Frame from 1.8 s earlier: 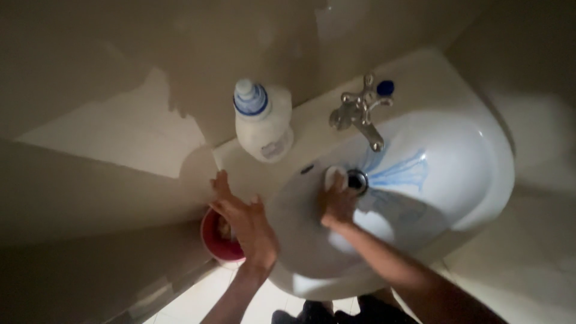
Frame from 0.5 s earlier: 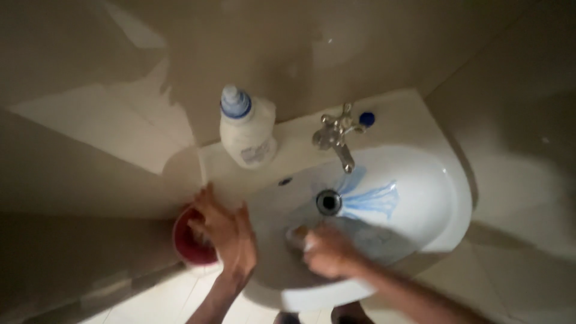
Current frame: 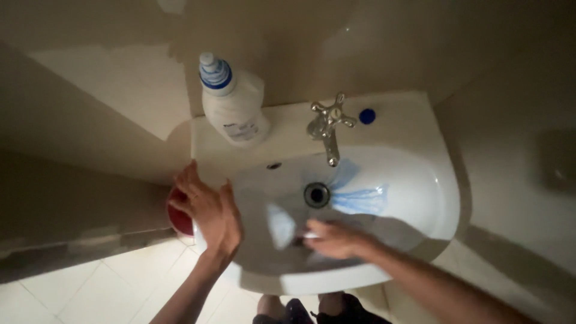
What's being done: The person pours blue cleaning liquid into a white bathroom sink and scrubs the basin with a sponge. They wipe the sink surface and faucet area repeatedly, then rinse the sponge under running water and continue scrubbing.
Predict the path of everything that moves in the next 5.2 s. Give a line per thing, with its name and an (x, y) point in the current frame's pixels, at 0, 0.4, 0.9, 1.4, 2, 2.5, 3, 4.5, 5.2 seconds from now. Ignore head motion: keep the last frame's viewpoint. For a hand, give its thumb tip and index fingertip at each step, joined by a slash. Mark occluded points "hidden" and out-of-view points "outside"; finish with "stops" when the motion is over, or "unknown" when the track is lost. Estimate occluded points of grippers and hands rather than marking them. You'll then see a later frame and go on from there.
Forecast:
white scrub brush with dark bristles: (311, 236) (331, 237) (354, 232) (330, 237) (308, 234) (267, 235) (235, 210) (275, 231) (268, 232)
left hand: (225, 180)/(195, 161) (248, 201)/(211, 185) (261, 198)/(231, 179) (236, 216)/(209, 192) (207, 212)/(183, 187) (196, 206)/(176, 180) (186, 203)/(165, 182) (203, 209)/(180, 199) (191, 203)/(172, 190)
right hand: (308, 244)/(308, 239) (325, 247)/(324, 242) (353, 239)/(348, 228) (330, 246)/(326, 233) (306, 243)/(305, 231) (266, 242)/(268, 242) (233, 223)/(233, 204) (286, 242)/(272, 228) (272, 238)/(262, 222)

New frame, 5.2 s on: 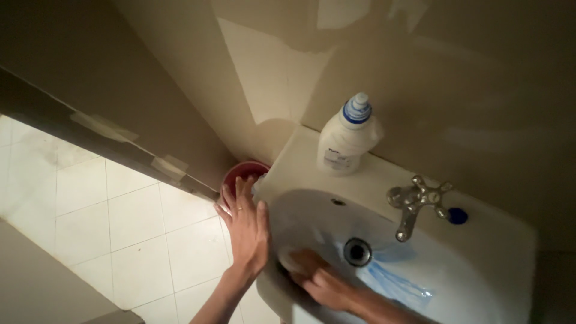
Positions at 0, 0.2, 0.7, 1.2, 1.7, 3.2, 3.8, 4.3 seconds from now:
white scrub brush with dark bristles: (295, 262) (284, 246) (282, 262) (272, 228) (312, 195) (323, 212) (290, 191) (330, 176)
white cleaner bottle with blue neck: (347, 138) (347, 138) (347, 138) (347, 138) (347, 138) (347, 138) (335, 121) (325, 117)
left hand: (262, 201)/(252, 179) (250, 195)/(245, 174) (240, 186)/(238, 166) (240, 184)/(242, 164) (248, 181)/(246, 158) (339, 156)/(314, 107) (340, 136)/(332, 105) (329, 137)/(330, 107)
right hand: (296, 271)/(294, 250) (283, 264)/(282, 240) (284, 274)/(285, 254) (277, 248)/(280, 223) (312, 196)/(307, 195) (311, 225)/(332, 205) (279, 192)/(293, 169) (316, 184)/(340, 170)

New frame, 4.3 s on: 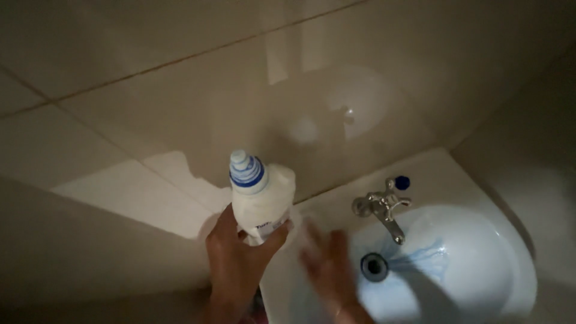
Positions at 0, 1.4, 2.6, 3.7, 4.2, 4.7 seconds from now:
white scrub brush with dark bristles: (308, 234) (327, 221) (293, 230) (293, 253) (338, 214) (352, 238)
right hand: (304, 253)/(310, 221) (320, 239)/(327, 210) (286, 259)/(274, 235) (295, 276)/(287, 239) (327, 233)/(334, 205) (342, 260)/(350, 230)

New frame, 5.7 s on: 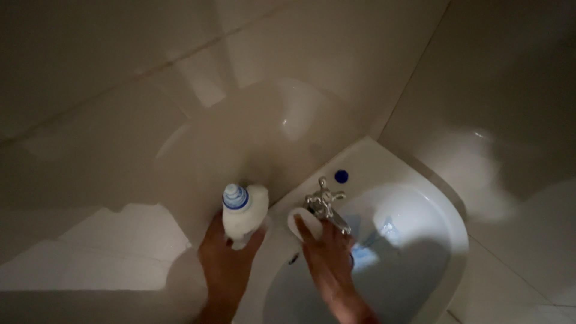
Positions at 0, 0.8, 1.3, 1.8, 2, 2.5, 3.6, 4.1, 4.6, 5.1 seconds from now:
white scrub brush with dark bristles: (305, 225) (297, 226) (301, 236) (316, 230) (330, 220) (335, 222) (356, 257) (354, 252) (349, 292) (345, 250)
left hand: (263, 228)/(240, 209) (263, 233)/(240, 217) (267, 232)/(239, 216) (270, 238)/(239, 228) (279, 263)/(248, 261) (315, 232)/(317, 222) (308, 259)/(306, 245) (307, 286)/(305, 272) (307, 323)/(306, 309) (312, 318)/(304, 303)
right hand: (309, 243)/(297, 216) (302, 248)/(291, 214) (308, 255)/(306, 227) (328, 247)/(312, 224) (333, 238)/(333, 216) (350, 228)/(347, 224) (351, 248)/(351, 256) (347, 287)/(328, 262) (362, 298)/(345, 295) (355, 261)/(338, 247)

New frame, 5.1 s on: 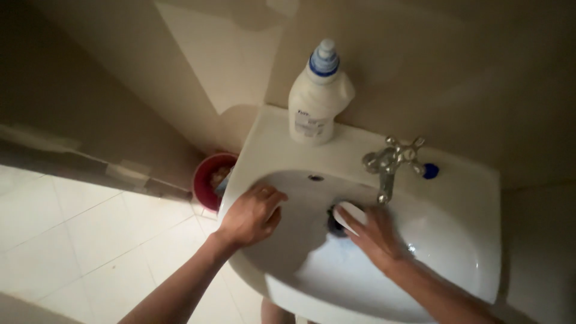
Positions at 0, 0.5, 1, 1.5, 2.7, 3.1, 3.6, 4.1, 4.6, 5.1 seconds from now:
white scrub brush with dark bristles: (348, 217) (359, 227) (337, 219) (346, 244) (363, 224) (353, 242) (349, 234) (347, 223) (361, 232) (343, 219)
right hand: (345, 232)/(347, 209) (355, 243)/(344, 222) (338, 238)/(328, 215) (347, 262)/(330, 235) (362, 244)/(350, 220) (357, 257)/(342, 231) (353, 249)/(338, 221) (350, 240)/(338, 215) (362, 250)/(345, 226) (346, 240)/(335, 213)

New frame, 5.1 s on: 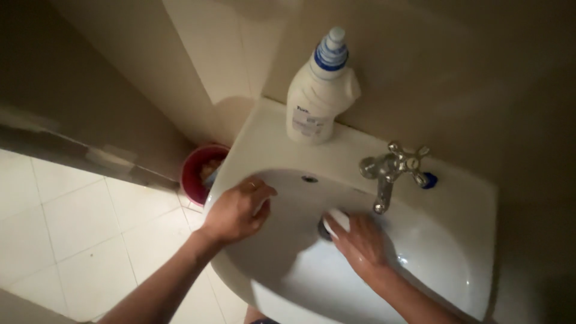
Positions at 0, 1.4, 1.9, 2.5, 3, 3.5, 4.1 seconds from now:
white scrub brush with dark bristles: (337, 223) (331, 232) (318, 233) (345, 258) (329, 251) (317, 228) (330, 241)
right hand: (338, 245)/(328, 217) (329, 252)/(322, 225) (319, 255)/(309, 229) (346, 277)/(330, 246) (328, 267)/(318, 240) (317, 242)/(321, 222) (331, 256)/(329, 235)

